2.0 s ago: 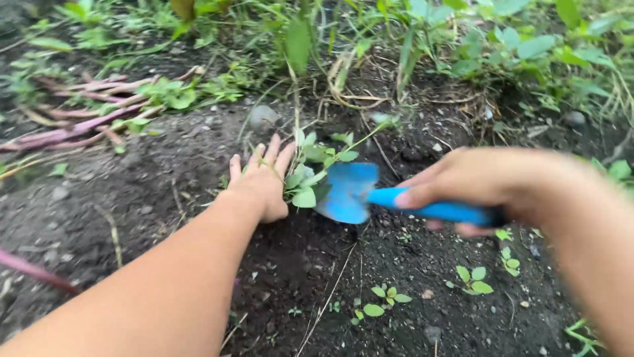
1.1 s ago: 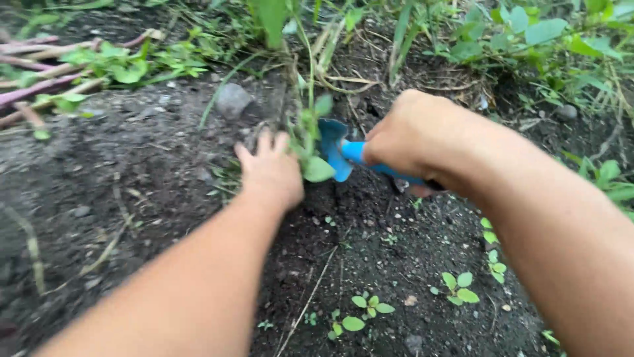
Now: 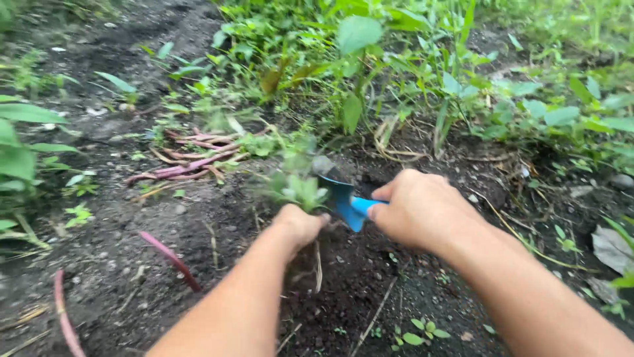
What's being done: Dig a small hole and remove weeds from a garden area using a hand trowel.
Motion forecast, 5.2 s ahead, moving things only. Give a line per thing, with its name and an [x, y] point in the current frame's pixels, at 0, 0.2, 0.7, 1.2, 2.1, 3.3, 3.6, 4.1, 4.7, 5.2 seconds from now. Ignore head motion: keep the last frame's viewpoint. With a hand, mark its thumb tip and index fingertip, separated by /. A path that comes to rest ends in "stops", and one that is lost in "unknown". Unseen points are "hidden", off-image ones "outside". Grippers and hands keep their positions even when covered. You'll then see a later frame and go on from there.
blue hand trowel: [359, 206] [353, 204] [340, 213] [346, 228] [373, 219] [457, 141] [377, 221] [373, 234] [394, 240] [400, 195]
small leafy weed: [297, 188] [272, 191] hidden hidden hidden hidden hidden hidden hidden hidden
left hand: [328, 216]/[315, 223] [319, 205]/[311, 213] outside/[19, 109] [291, 193]/[293, 206] [288, 289]/[290, 250] [277, 257]/[277, 234] [279, 256]/[266, 225] [312, 311]/[299, 307] [294, 272]/[280, 235] [281, 283]/[283, 255]
right hand: [371, 213]/[372, 202] [370, 213]/[375, 203] [356, 224]/[359, 214] [362, 242]/[357, 232] [398, 217]/[397, 202] [535, 119]/[533, 106] [409, 216]/[416, 221] [411, 237]/[408, 228] [430, 242]/[438, 252] [452, 201]/[448, 172]

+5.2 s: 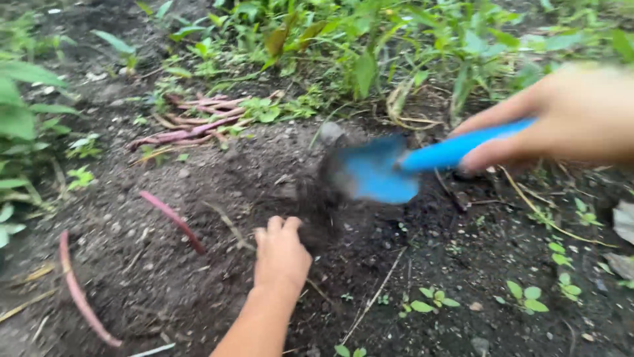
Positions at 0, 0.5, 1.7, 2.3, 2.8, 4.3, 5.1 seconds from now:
blue hand trowel: [416, 161] [398, 210] [405, 198] [392, 159] [370, 149] [399, 173] [402, 178]
brown stem cutting with green sprout: hidden hidden hidden hidden hidden [320, 113] [318, 159]
left hand: [291, 248]/[294, 222] [320, 226]/[303, 183] [300, 230]/[295, 199] [288, 174]/[290, 166] [256, 147]/[249, 150] [327, 141]/[320, 136] [323, 186]/[320, 180]
right hand: [472, 166]/[469, 138] [433, 205]/[432, 202] [438, 200]/[432, 189] [408, 147]/[420, 143] [374, 133]/[387, 134] [418, 180]/[419, 164] [417, 183]/[423, 172]

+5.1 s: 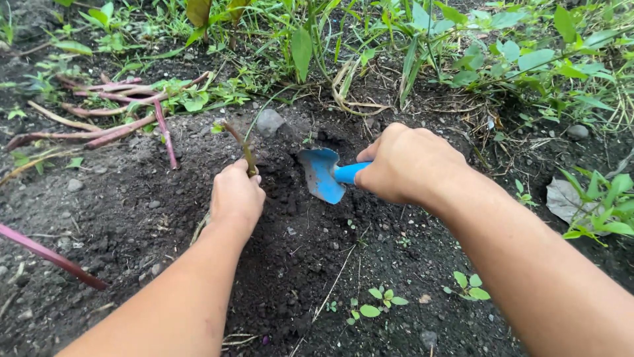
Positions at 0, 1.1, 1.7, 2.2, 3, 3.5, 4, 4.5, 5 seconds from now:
blue hand trowel: [339, 175] [382, 148] [358, 140] [329, 134] [352, 219] [376, 170] [334, 177] [324, 162] [322, 169]
brown stem cutting with green sprout: [246, 152] [247, 165] [248, 158] stops
left hand: [256, 182]/[253, 174] [261, 188]/[255, 182] [267, 202]/[232, 166] [259, 205]/[237, 166] [244, 226]/[219, 225] [247, 189]/[214, 159] [258, 199]/[235, 168] [285, 207]/[242, 155] [262, 206]/[262, 181]
right hand: [355, 182]/[363, 166] [425, 139]/[421, 129] [399, 150]/[392, 133] [373, 156]/[364, 122] [392, 191]/[402, 198] [427, 153]/[425, 151] [370, 181]/[370, 163] [369, 168]/[366, 148] [361, 171]/[358, 154]

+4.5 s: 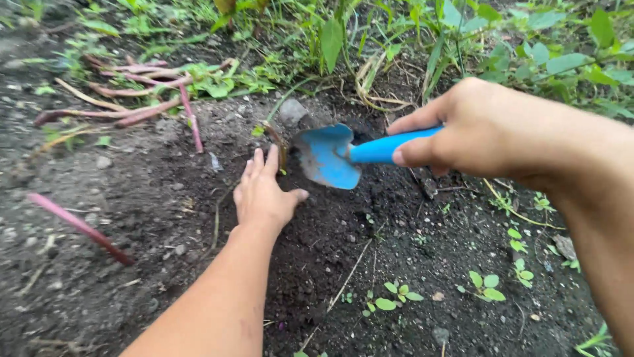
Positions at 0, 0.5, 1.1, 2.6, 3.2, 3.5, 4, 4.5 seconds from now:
blue hand trowel: [357, 155] [353, 161] [353, 168] [358, 162] [336, 164] [341, 167] [352, 152] [364, 144]
left hand: [306, 200]/[266, 146] [282, 197]/[283, 172] [292, 194]/[269, 158] [254, 215]/[261, 180] [249, 222]/[255, 187] [244, 221]/[244, 183] [263, 205]/[249, 190] [267, 191]/[261, 180]
right hand: [403, 162]/[398, 143] [394, 165]/[389, 149] [391, 171]/[386, 157] [368, 139]/[387, 144] [338, 142]/[364, 147] [338, 141]/[363, 142] [343, 133]/[360, 129] [353, 122]/[371, 125]

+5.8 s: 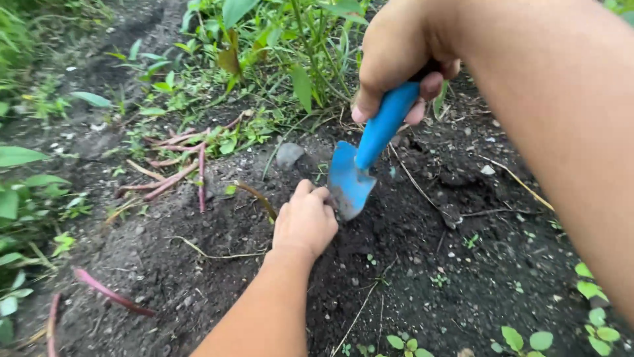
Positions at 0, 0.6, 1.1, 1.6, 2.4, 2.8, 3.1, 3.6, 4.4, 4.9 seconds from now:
blue hand trowel: [365, 159] [538, 49] [428, 157] [495, 101] outside [434, 151] [458, 125] [452, 101] [460, 101] [448, 101]
tall broad-leaved weed with dry grass: [305, 50] [305, 50] [305, 50] [305, 50] [305, 50] [305, 50] [305, 50] [305, 50] [328, 97] [295, 114]
left hand: [327, 211]/[334, 209] [355, 210]/[360, 197] [362, 247]/[356, 205] [364, 253]/[356, 209] [358, 255]/[354, 209] [359, 254]/[354, 210] [360, 256]/[355, 210] [404, 152]/[403, 140] [393, 134]/[392, 126] [408, 137]/[406, 141]
right hand: [365, 124]/[390, 129] [510, 108]/[523, 115] [457, 164]/[454, 169] [523, 91]/[528, 90] [563, 51]/[574, 64] [455, 162]/[459, 176] [488, 117]/[504, 116] [463, 85]/[495, 91] [468, 84]/[496, 88] [450, 87]/[468, 89]

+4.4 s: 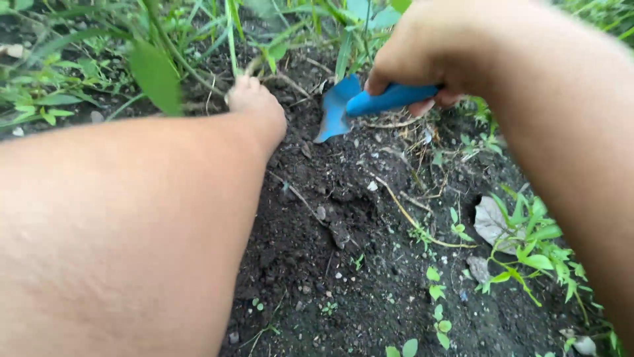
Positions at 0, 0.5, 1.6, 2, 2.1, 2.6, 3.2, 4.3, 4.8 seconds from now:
blue hand trowel: [357, 105] [344, 102] [328, 106] [331, 115] [331, 112] [330, 112] [326, 115] [327, 109] [311, 105]
tall broad-leaved weed with dry grass: [178, 55] [104, 66] [13, 54] outside outside [46, 26] [34, 114] [75, 20] [16, 106]
left hand: [265, 119]/[262, 107] [282, 125]/[278, 129] [237, 116]/[247, 89] [233, 112]/[235, 106] [231, 111]/[239, 102] [234, 118]/[247, 94] [236, 126]/[235, 120] [208, 102]/[189, 68] [199, 111]/[197, 116]
right hand: [368, 88]/[393, 100] [349, 86]/[366, 94] [351, 97]/[373, 117] [362, 101]/[373, 118] [352, 103]/[375, 123] [359, 96]/[372, 119] [362, 103]/[368, 123] [366, 102]/[376, 102] [333, 99]/[356, 84]

